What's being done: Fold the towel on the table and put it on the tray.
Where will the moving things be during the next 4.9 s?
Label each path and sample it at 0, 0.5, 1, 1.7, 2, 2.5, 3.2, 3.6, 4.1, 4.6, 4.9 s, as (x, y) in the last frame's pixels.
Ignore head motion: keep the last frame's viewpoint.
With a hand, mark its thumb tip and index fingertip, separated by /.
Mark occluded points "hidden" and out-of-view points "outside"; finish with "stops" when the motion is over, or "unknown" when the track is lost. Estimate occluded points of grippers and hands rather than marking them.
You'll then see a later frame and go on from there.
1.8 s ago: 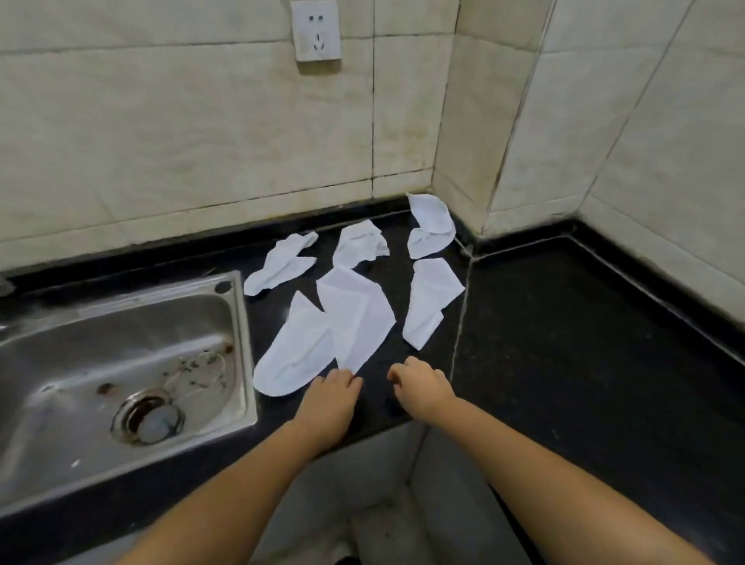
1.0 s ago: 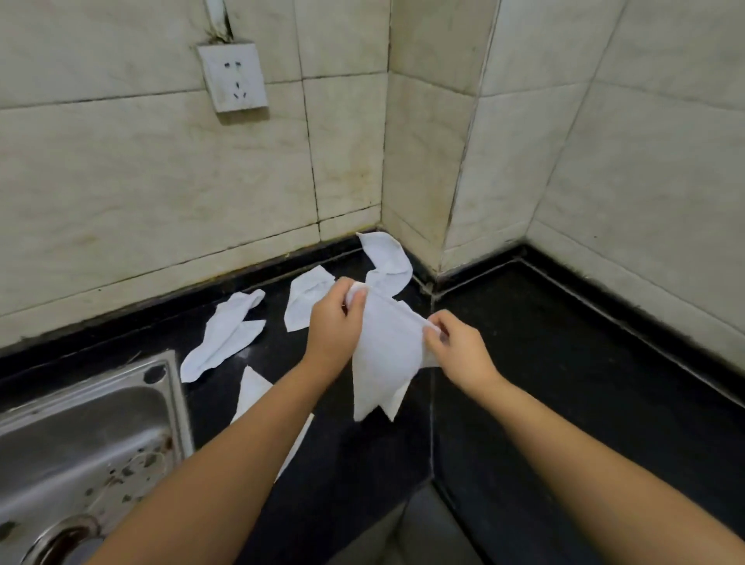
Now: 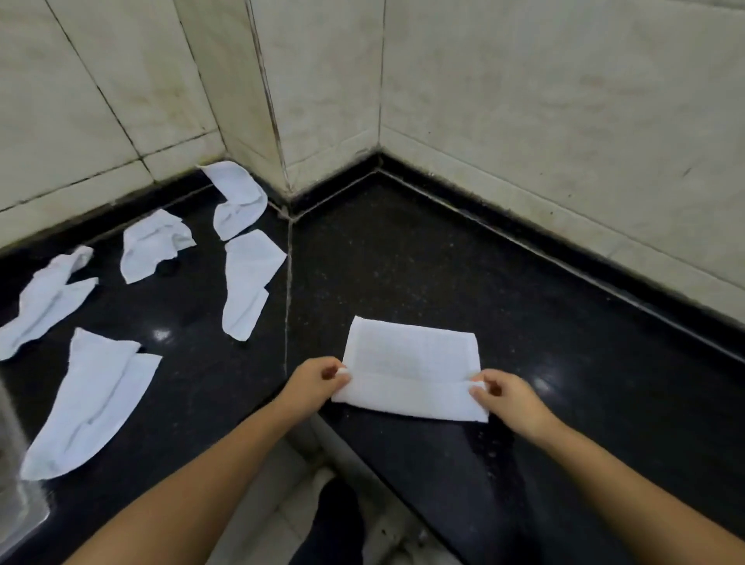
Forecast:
white towel: (410, 370) (406, 349) (397, 355) (388, 334) (405, 368) (402, 352) (449, 356) outside hidden hidden hidden
left hand: (348, 375)/(345, 384) (363, 319)/(353, 305) (353, 348)/(340, 335) (372, 370)/(378, 366) (387, 398)/(393, 398) (377, 329)/(366, 312) (422, 339)/(418, 333) (633, 517)/(639, 510) unknown
right hand: (471, 390)/(467, 390) (465, 330)/(464, 317) (357, 318)/(357, 311) (427, 361)/(425, 359) (437, 400)/(436, 400) (423, 328)/(426, 312) (478, 355)/(468, 338) outside unknown

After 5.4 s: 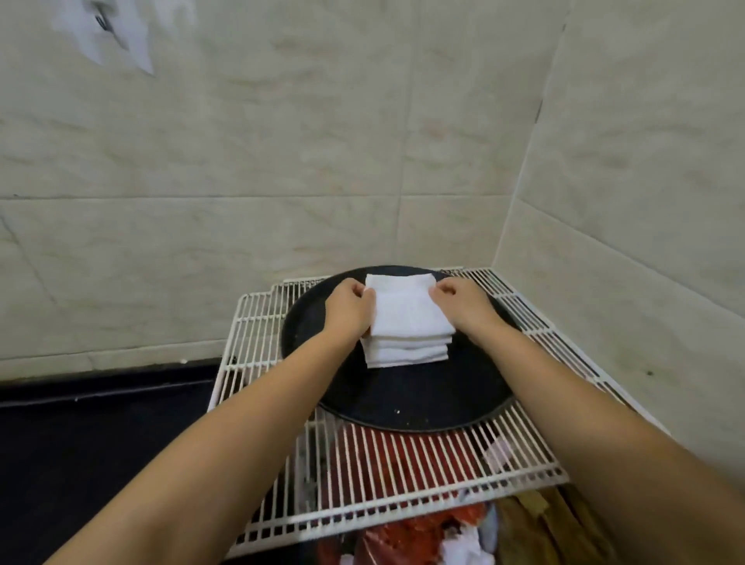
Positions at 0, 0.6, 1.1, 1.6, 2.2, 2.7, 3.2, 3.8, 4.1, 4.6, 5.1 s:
white towel: (407, 308) (392, 320) stops
left hand: (367, 289)/(368, 297) (256, 301)/(249, 319) unknown
right hand: (434, 289)/(435, 307) (341, 273)/(348, 258) outside unknown

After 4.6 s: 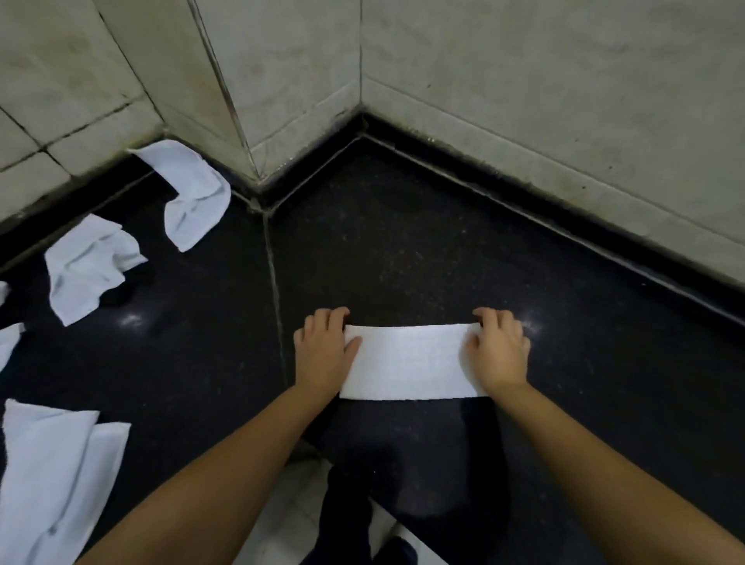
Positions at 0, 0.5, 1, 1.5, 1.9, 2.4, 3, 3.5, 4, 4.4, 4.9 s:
white towel: (411, 362) (404, 374) (388, 245) (392, 377) (388, 349) (386, 348) (535, 439) outside hidden hidden hidden
left hand: (354, 331)/(344, 310) (353, 376)/(327, 353) (350, 252)/(351, 254) (365, 401)/(370, 400) (357, 319)/(361, 318) (363, 331)/(348, 320) (487, 400)/(482, 385) outside unknown
right hand: (478, 331)/(477, 311) (349, 330)/(346, 322) (428, 229)/(424, 229) (432, 402)/(429, 401) (414, 319)/(412, 315) (410, 327)/(414, 325) (568, 394)/(553, 388) outside unknown

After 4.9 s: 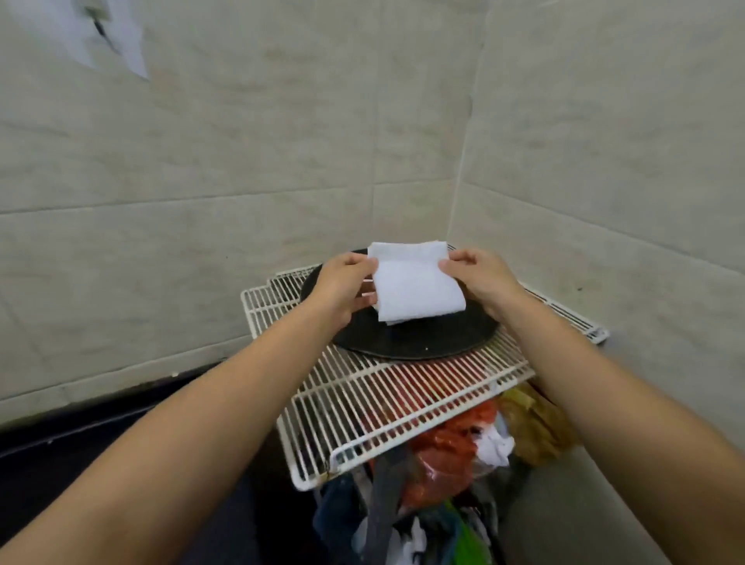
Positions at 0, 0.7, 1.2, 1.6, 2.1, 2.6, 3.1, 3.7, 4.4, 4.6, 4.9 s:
white towel: (416, 282) (401, 272) (372, 293) stops
left hand: (376, 261)/(375, 266) (361, 263)/(355, 271) outside unknown
right hand: (437, 262)/(441, 259) (410, 245)/(412, 240) outside unknown

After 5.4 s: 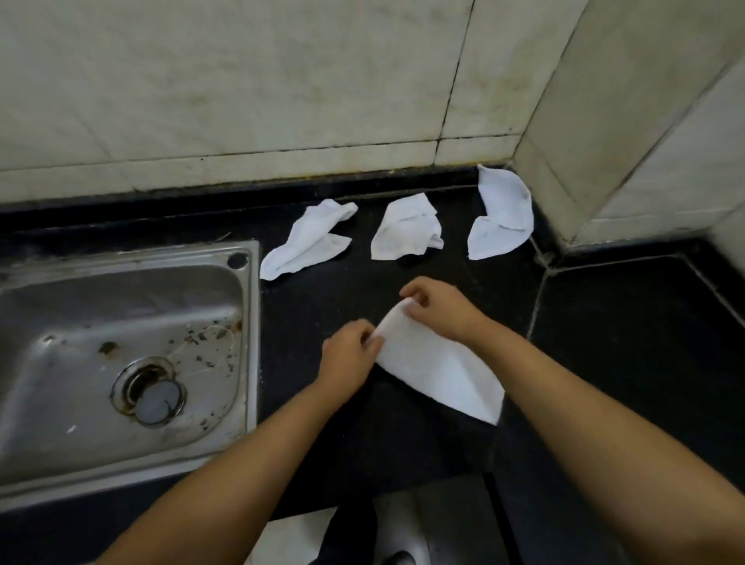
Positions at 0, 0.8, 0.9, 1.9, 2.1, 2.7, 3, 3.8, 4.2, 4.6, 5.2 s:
white towel: (440, 363) (417, 382) (416, 374) (425, 349) (473, 356) hidden hidden hidden hidden hidden hidden
left hand: (382, 337)/(378, 341) (388, 404)/(393, 406) (389, 365)/(392, 366) (407, 330)/(406, 328) (467, 336)/(466, 333) unknown
right hand: (405, 305)/(401, 297) (446, 406)/(442, 403) (445, 371)/(441, 363) (445, 338)/(451, 347) (492, 355)/(483, 348) unknown

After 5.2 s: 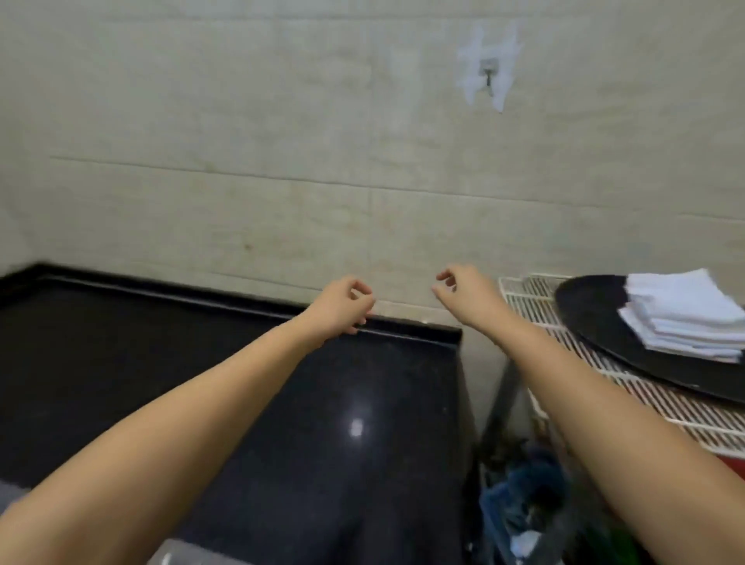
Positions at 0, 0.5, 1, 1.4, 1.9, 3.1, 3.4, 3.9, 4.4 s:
left hand: (373, 296)/(371, 298) outside outside outside outside outside outside outside outside
right hand: (434, 288)/(439, 282) (20, 442)/(31, 425) outside outside outside outside outside outside outside

